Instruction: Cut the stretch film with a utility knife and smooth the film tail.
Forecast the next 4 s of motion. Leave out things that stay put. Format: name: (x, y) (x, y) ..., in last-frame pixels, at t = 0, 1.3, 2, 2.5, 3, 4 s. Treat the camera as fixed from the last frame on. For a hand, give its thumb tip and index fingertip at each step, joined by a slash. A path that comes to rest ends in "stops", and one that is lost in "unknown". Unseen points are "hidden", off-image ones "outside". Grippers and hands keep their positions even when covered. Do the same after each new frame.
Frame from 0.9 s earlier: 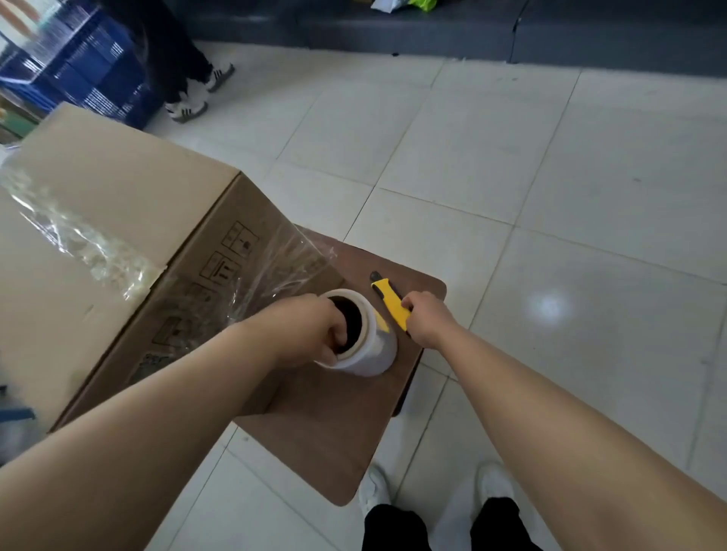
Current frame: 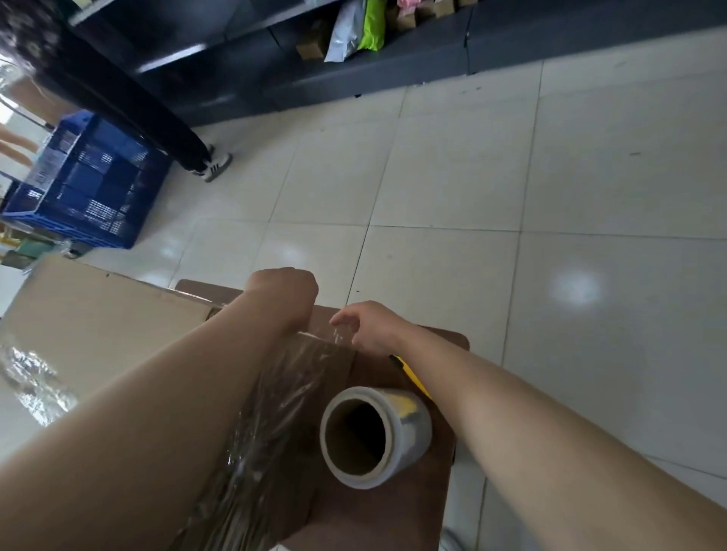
clear stretch film tail: (309, 350) (294, 335) (297, 338) (292, 338) (280, 340) (246, 371)
left hand: (303, 319)/(299, 316) (278, 309)/(276, 319) (276, 315)/(267, 314) (261, 306)/(280, 319) (264, 313)/(274, 315) (218, 319)/(248, 299)
right hand: (364, 339)/(331, 322) (316, 354)/(325, 332) (327, 335)/(324, 333) (347, 336)/(310, 334) (298, 343)/(288, 331) (281, 330)/(274, 337)

